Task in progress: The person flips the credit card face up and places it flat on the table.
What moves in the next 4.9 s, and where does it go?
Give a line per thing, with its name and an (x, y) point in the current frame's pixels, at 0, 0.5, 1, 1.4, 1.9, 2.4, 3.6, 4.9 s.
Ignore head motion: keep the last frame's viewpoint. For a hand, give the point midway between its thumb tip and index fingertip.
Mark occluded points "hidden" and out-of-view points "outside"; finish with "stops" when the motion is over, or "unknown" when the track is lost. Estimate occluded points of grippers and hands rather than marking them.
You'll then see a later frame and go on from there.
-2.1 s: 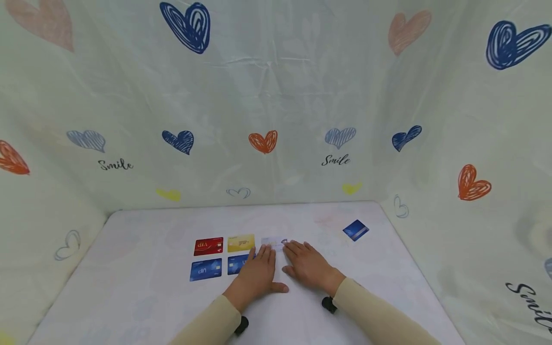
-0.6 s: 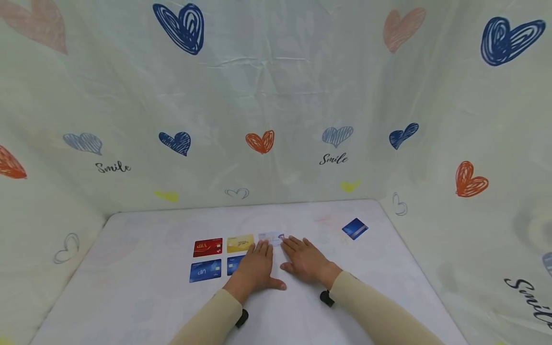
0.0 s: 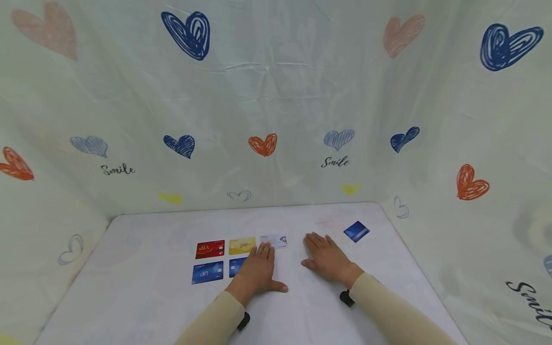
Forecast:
blue credit card: (356, 231) (356, 232) (349, 240) (339, 250) (321, 259) (302, 265) (260, 289) (260, 290)
right hand: (302, 253) (349, 242) (346, 251) (339, 262) (320, 272) (300, 280) (266, 306) (266, 293)

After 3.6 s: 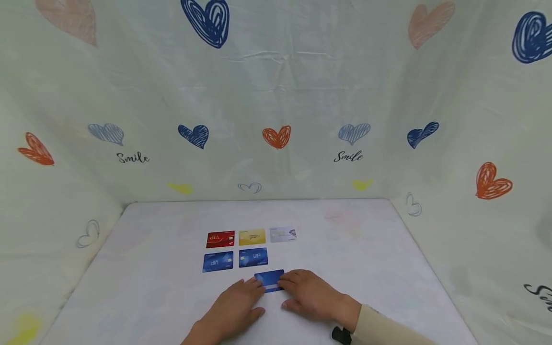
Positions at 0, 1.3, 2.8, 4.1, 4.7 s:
blue credit card: (271, 281) (271, 282) (276, 276) (271, 273) (281, 275)
left hand: (263, 305) (260, 290) (272, 280) (265, 278) (270, 279)
right hand: (275, 297) (276, 285) (273, 282) (279, 274) (286, 276)

